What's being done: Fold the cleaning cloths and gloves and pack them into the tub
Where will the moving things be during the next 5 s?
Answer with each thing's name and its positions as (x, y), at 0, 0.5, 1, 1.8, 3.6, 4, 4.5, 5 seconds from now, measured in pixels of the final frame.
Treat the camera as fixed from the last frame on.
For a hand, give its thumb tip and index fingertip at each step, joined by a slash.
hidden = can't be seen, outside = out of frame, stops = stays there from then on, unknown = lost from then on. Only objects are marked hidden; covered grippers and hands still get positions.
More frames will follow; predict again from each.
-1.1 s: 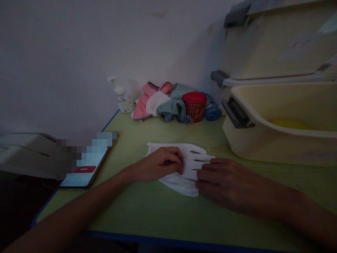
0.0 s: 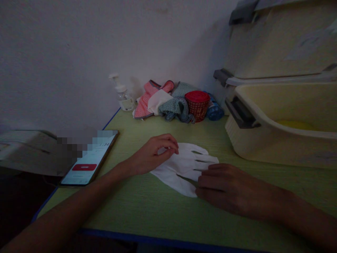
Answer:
white fabric gloves: (182, 166) (182, 164) (181, 165) (178, 166) (177, 168) (175, 170) stops
left hand: (175, 148)/(179, 156) (172, 151)/(179, 147) (181, 165)/(183, 144) (175, 168)/(183, 145) (187, 175)/(195, 153) unknown
right hand: (198, 191)/(203, 195) (193, 192)/(196, 198) (206, 208)/(204, 213) (208, 192)/(217, 200) (225, 192)/(220, 195) (221, 179)/(217, 187) (230, 197)/(219, 194) unknown

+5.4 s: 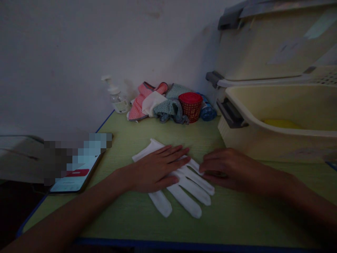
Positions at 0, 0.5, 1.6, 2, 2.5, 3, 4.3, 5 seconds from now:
white fabric gloves: (171, 173) (171, 173) (171, 173) (172, 173) (173, 164) (177, 163) (181, 157) (180, 156)
left hand: (180, 181)/(190, 159) (179, 181)/(190, 159) (179, 181)/(190, 158) (179, 181)/(191, 158) (184, 165)/(183, 143) (175, 168)/(178, 145) (184, 181)/(181, 177) (178, 163)/(180, 160)
right hand: (206, 172)/(205, 179) (206, 171)/(204, 175) (212, 182)/(207, 184) (215, 176)/(217, 183) (183, 170)/(178, 149) (181, 177)/(178, 150) (202, 170)/(197, 179) (194, 156)/(192, 160)

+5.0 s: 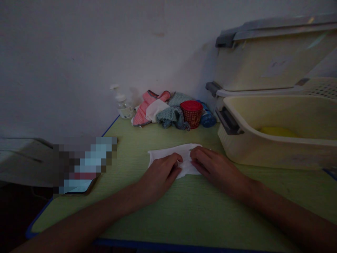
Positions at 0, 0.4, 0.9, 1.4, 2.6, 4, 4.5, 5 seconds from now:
white fabric gloves: (181, 160) (183, 160) (182, 182) (182, 184) (182, 184) (186, 174) (187, 157) (184, 153)
left hand: (179, 167)/(182, 165) (178, 166)/(184, 167) (191, 188)/(198, 185) (176, 169)/(187, 167) (177, 173)/(189, 168) (176, 161)/(188, 158) (181, 157)/(183, 159) (178, 151)/(171, 136)
right hand: (195, 160)/(193, 164) (192, 169)/(193, 173) (198, 165)/(194, 167) (198, 165)/(193, 167) (195, 177)/(188, 171) (202, 170)/(203, 172) (195, 154)/(198, 150) (194, 151)/(196, 149)

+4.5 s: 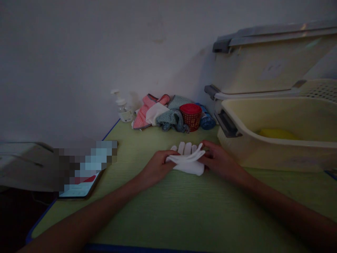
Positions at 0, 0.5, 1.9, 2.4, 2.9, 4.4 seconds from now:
white fabric gloves: (187, 160) (183, 156) (186, 156) (181, 158) (180, 161) (195, 187)
left hand: (180, 161)/(183, 162) (177, 154)/(171, 139) (180, 158)/(187, 147) (171, 151)/(168, 138) (163, 139)/(165, 137) (190, 187)/(196, 166)
right hand: (195, 157)/(197, 153) (194, 154)/(195, 152) (193, 151)/(191, 154) (193, 154)/(187, 149) (196, 156)/(199, 148) (207, 169)/(207, 177)

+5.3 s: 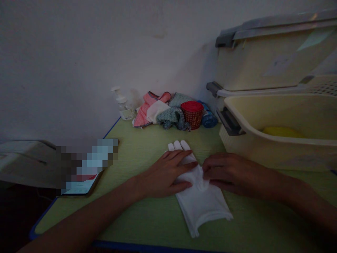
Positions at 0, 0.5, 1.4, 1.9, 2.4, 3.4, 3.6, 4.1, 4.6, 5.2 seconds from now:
white fabric gloves: (196, 186) (196, 186) (195, 184) (195, 183) (191, 162) (186, 155) (186, 155) (186, 157) (188, 155) (192, 153)
left hand: (191, 185)/(198, 165) (192, 186)/(199, 165) (187, 179)/(191, 172) (189, 227)/(182, 184) (179, 167)/(177, 175) (175, 147)/(176, 143) (176, 148)/(175, 137) (180, 148)/(188, 147) (188, 169)/(190, 147) (184, 150)/(185, 150)
right hand: (211, 179)/(205, 184) (226, 183)/(202, 184) (206, 176)/(201, 180) (208, 177)/(198, 177) (204, 163)/(199, 163) (197, 148)/(195, 144) (197, 148)/(191, 144) (196, 152)/(183, 145) (200, 166)/(185, 149) (206, 144)/(201, 138)

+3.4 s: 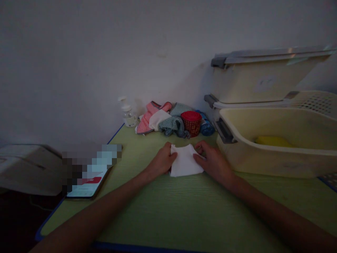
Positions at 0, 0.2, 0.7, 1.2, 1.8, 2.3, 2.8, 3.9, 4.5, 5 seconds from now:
white fabric gloves: (185, 161) (185, 161) (186, 163) (187, 161) (191, 159) (190, 168) (188, 168) (186, 167) (188, 168) (189, 168)
left hand: (175, 153)/(176, 150) (176, 155)/(175, 144) (180, 154)/(188, 154) (188, 175)/(189, 154) (183, 157)/(184, 156) (182, 166)/(183, 151) (180, 173)/(176, 176) (177, 184)/(179, 185) (187, 169)/(187, 161) (187, 173)/(188, 156)
right hand: (196, 154)/(194, 151) (195, 155)/(190, 151) (195, 159)/(183, 152) (198, 172)/(184, 156) (203, 151)/(199, 145) (199, 160)/(194, 158) (192, 185)/(190, 180) (191, 176)/(192, 179) (188, 172)/(187, 165) (191, 173)/(188, 159)

